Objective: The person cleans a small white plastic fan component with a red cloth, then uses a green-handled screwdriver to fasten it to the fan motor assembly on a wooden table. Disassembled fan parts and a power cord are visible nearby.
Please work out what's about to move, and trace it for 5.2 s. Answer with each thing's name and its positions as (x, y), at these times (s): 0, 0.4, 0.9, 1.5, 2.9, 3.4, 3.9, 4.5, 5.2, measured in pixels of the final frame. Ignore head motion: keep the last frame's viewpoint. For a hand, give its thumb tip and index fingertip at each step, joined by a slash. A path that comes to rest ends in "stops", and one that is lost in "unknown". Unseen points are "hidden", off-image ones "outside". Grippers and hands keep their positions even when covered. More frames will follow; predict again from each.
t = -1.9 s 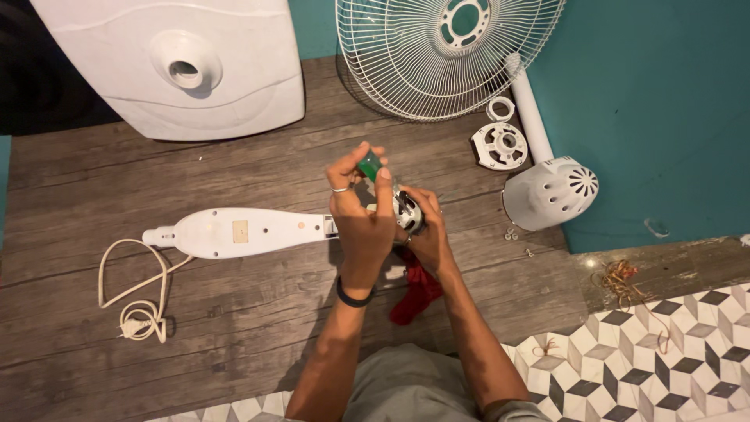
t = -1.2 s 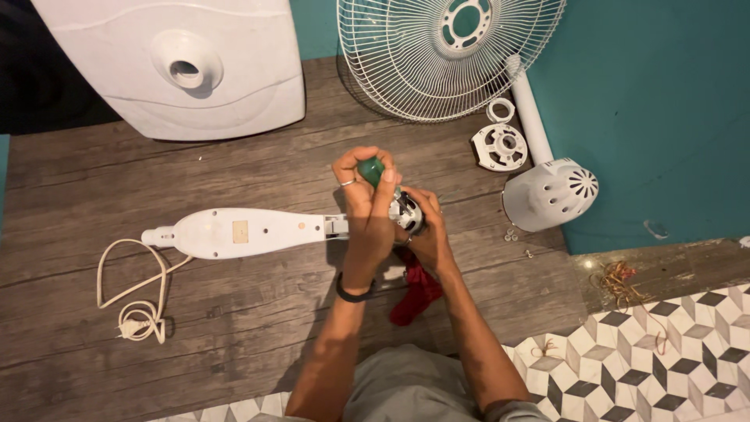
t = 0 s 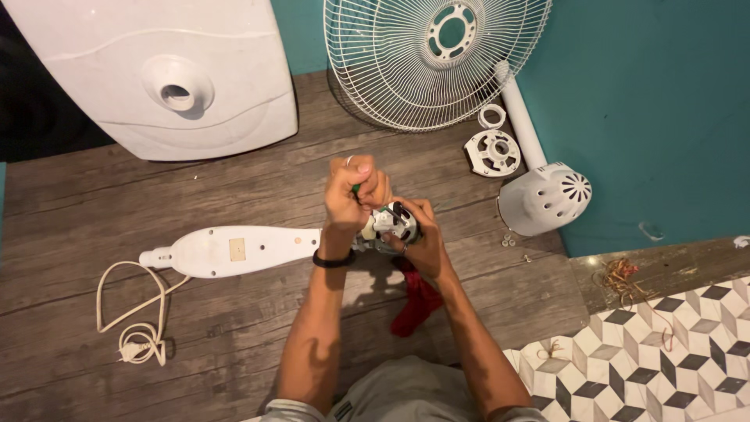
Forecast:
green-handled screwdriver: (357, 190) (353, 188) (346, 167) (372, 245) (375, 237) (375, 236) (371, 239) (373, 244) (368, 258)
red cloth: (416, 304) (416, 304) (416, 304) (416, 304) (416, 304) (425, 291) (410, 304) (411, 311) (411, 311)
left hand: (362, 166)/(356, 192) (361, 163)/(353, 190) (376, 149)/(365, 175) (410, 241)/(361, 209) (408, 229)/(381, 211) (409, 230)/(381, 211) (407, 233)/(378, 213) (399, 237)/(376, 216) (384, 238)/(376, 227)
right hand: (384, 237)/(394, 202) (384, 238)/(393, 203) (385, 237)/(396, 196) (392, 252)/(399, 192) (452, 255)/(451, 244) (389, 279)/(393, 270) (410, 275)/(411, 258) (394, 230)/(399, 218) (391, 229)/(395, 220)

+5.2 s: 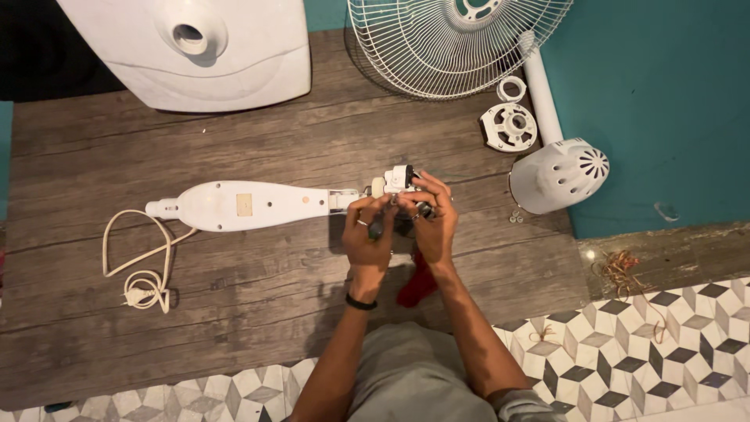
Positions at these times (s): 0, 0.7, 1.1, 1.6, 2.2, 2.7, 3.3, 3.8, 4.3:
green-handled screwdriver: (375, 229) (371, 231) (364, 231) (377, 222) (380, 220) (382, 220) (384, 229) (381, 227) (339, 210)
left hand: (392, 209)/(385, 197) (384, 209)/(379, 204) (377, 209)/(372, 204) (388, 204)/(386, 196) (388, 202)/(389, 190) (388, 206)/(391, 194) (389, 215)/(394, 199) (388, 211)/(392, 196) (312, 178)/(328, 196)
right hand: (400, 201)/(405, 192) (402, 202)/(416, 182) (395, 206)/(434, 171) (394, 210)/(413, 161) stops

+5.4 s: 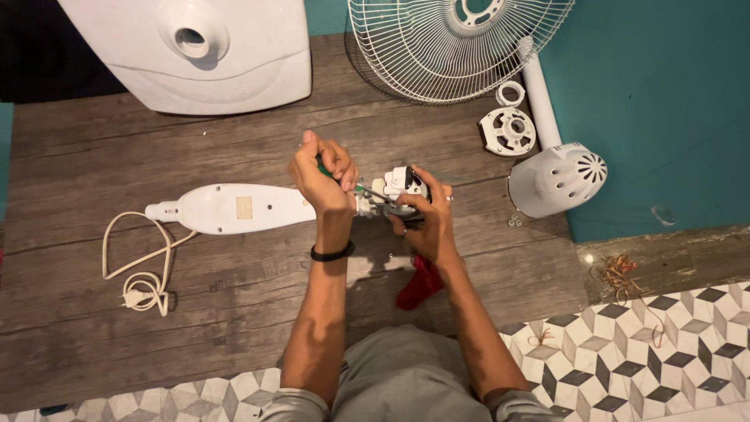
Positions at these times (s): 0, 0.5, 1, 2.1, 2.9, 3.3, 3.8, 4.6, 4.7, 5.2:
green-handled screwdriver: (342, 179) (369, 167) (367, 158) (358, 160) (367, 160) (364, 159) (357, 162) (360, 170) (361, 170) (353, 169)
left hand: (304, 134)/(324, 166) (356, 129)/(353, 133) (357, 139)/(361, 128) (335, 143)/(342, 135) (359, 144)/(348, 131) (364, 143)/(351, 134) (352, 143)/(347, 131) (348, 135)/(362, 143) (349, 134)/(358, 142) (317, 132)/(351, 148)
right hand: (392, 221)/(399, 200) (391, 221)/(398, 202) (393, 220)/(400, 201) (392, 218)/(424, 196) (390, 219)/(420, 194) (391, 219)/(419, 193) (390, 216)/(421, 191) (390, 218)/(417, 184) stops

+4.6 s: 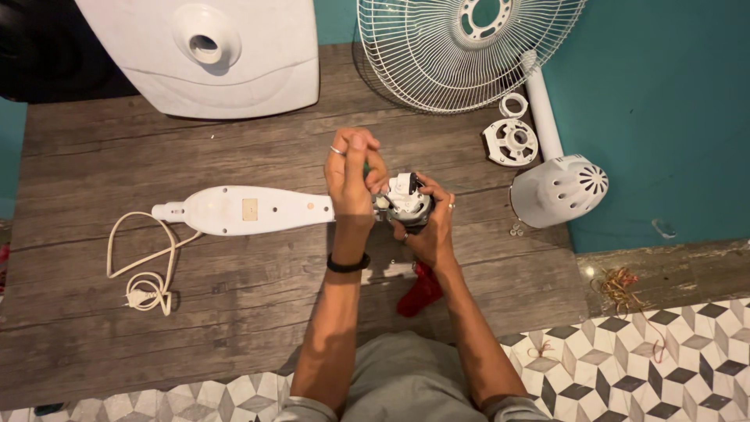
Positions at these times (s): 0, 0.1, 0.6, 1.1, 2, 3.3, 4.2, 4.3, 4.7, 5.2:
green-handled screwdriver: (368, 173) (369, 173) (361, 172) (352, 159) (345, 177) (365, 214) (347, 274) (348, 274) (378, 296) (359, 256)
fan motor assembly: (407, 199) (406, 199) (406, 198) (407, 197) (404, 202) (406, 202) (408, 206) (408, 208) (399, 255) (402, 260)
left hand: (357, 139)/(370, 147) (358, 138)/(366, 145) (327, 136)/(359, 151) (328, 113)/(345, 130) (348, 142)/(357, 181) (400, 193)/(401, 219) (390, 264)/(395, 260) (392, 266)/(399, 261) (403, 301)/(409, 293) (383, 250)/(379, 243)
right hand: (395, 222)/(422, 189) (395, 220)/(424, 188) (395, 219)/(424, 184) (392, 217)/(424, 177) (390, 222)/(418, 179) (390, 222)/(416, 176) (395, 227)/(419, 179) (394, 232)/(419, 182) (391, 274)/(408, 228) (399, 273)/(404, 230)

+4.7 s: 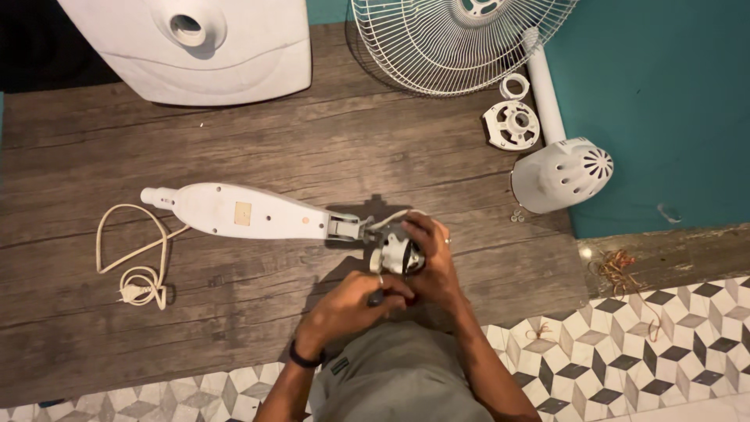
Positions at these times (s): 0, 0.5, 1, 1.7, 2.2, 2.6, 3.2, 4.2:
green-handled screwdriver: (375, 298) (354, 257) (361, 248) (361, 242) (364, 243) (362, 243) (359, 243) (337, 275)
left hand: (401, 303)/(407, 294) (380, 251)/(375, 242) (385, 245)/(384, 238) (388, 243)/(383, 235) (389, 242)/(384, 234) (391, 241)/(379, 231) (388, 238)/(381, 231) (283, 270)/(328, 295)

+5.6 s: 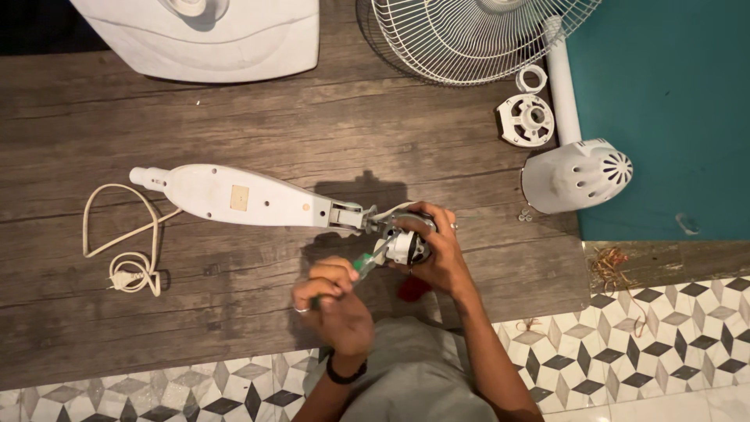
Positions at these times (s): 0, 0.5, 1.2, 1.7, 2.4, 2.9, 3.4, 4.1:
green-handled screwdriver: (361, 267) (353, 274) (359, 277) (365, 271) (335, 281) (348, 282) (347, 278) (346, 270)
left hand: (326, 297)/(332, 292) (315, 302)/(325, 305) (327, 311)/(336, 315) (343, 298)/(347, 319) (325, 289)/(309, 295) (339, 293)/(324, 299) (354, 277)/(337, 278) (348, 276)/(328, 264)

